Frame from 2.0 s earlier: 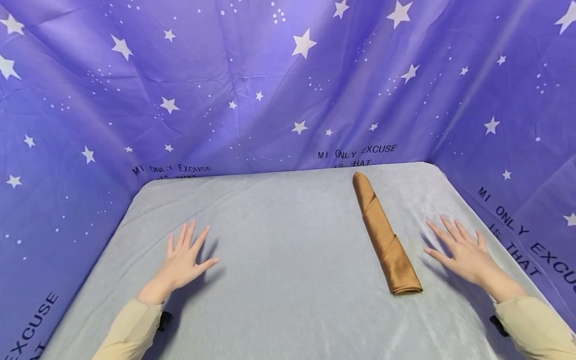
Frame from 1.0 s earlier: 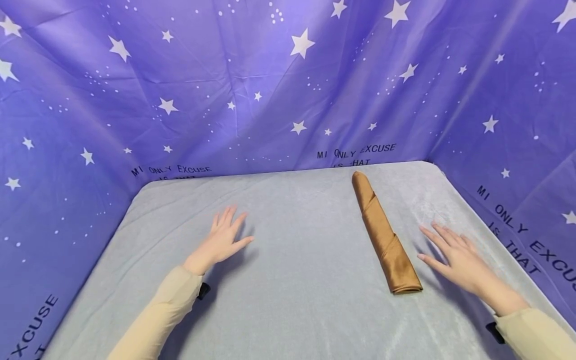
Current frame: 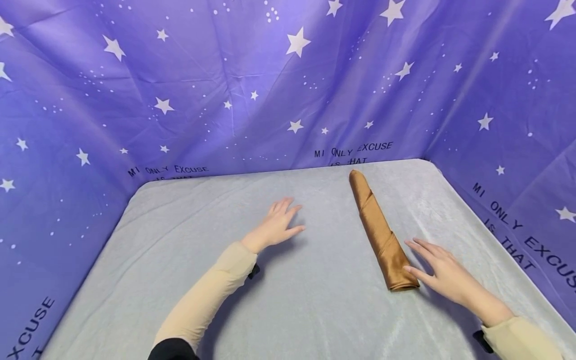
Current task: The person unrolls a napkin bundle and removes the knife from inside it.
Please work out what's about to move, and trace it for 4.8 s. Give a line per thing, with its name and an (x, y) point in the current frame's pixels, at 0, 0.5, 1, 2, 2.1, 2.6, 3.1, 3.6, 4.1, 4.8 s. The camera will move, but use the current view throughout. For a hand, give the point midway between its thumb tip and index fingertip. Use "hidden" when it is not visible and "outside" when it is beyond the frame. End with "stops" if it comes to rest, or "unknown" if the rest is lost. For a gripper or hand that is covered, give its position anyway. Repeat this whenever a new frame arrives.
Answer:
left hand: (307, 217) (334, 219) (360, 223) (389, 231) (389, 231) (387, 235) stops
right hand: (412, 256) (406, 262) (403, 267) (398, 274) (398, 275) (397, 276) (396, 275) (396, 278) (398, 274) (408, 265)

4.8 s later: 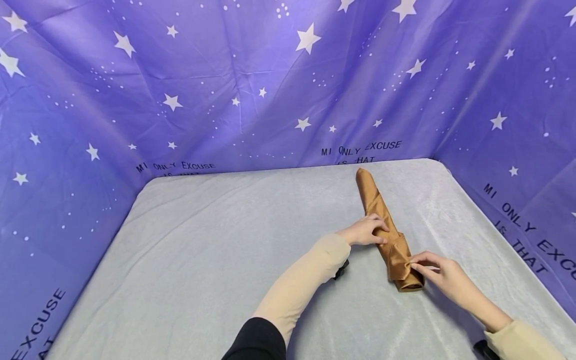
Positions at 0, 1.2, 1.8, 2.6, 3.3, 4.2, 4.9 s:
left hand: (393, 238) (394, 238) (394, 238) (393, 238) (394, 238) (394, 238) (402, 227)
right hand: (416, 265) (437, 261) (445, 263) (456, 258) (437, 280) stops

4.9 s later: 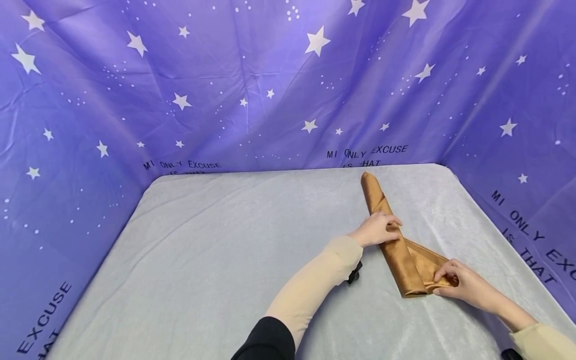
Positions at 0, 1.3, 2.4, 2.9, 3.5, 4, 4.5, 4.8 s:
golden-brown satin napkin: (400, 252) (402, 252) (400, 252) (396, 253) (391, 253) stops
left hand: (408, 232) (410, 240) (400, 234) (386, 231) (369, 233) (362, 237) (368, 226) (378, 228)

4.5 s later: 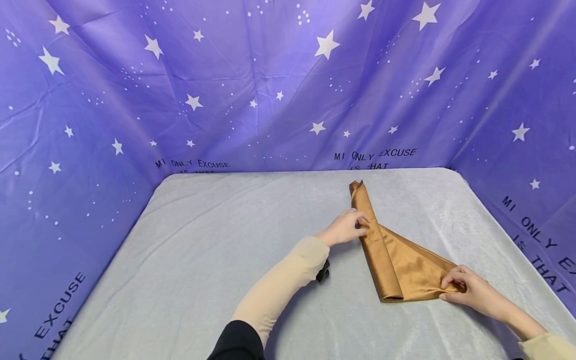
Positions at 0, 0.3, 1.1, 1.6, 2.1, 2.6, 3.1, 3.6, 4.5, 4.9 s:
golden-brown satin napkin: (393, 254) (394, 254) (394, 255) (393, 254) (393, 255) (393, 255) (390, 254) (386, 254) (378, 253) (375, 252)
left hand: (374, 228) (384, 230) (390, 237) (391, 241) (388, 242) (385, 241) (381, 239) (370, 237) (346, 240) (341, 243)

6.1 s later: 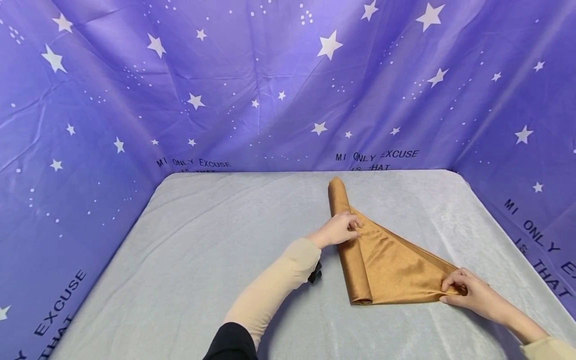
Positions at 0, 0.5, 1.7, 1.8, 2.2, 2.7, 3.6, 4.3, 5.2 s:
golden-brown satin napkin: (376, 254) (376, 254) (376, 254) (376, 254) (375, 254) (372, 253) (368, 253) (364, 253) (363, 253)
left hand: (366, 231) (367, 239) (363, 244) (363, 244) (359, 240) (350, 234) (340, 230) (322, 232) (323, 226)

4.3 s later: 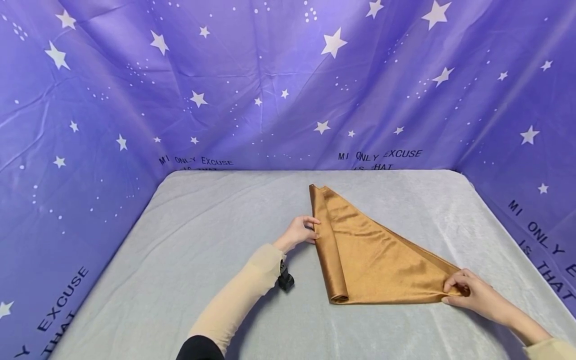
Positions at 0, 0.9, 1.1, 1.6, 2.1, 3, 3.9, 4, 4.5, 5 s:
left hand: (324, 232) (326, 225) (331, 227) (340, 233) (342, 239) (340, 242) (331, 239) (330, 239) (320, 235) (310, 237)

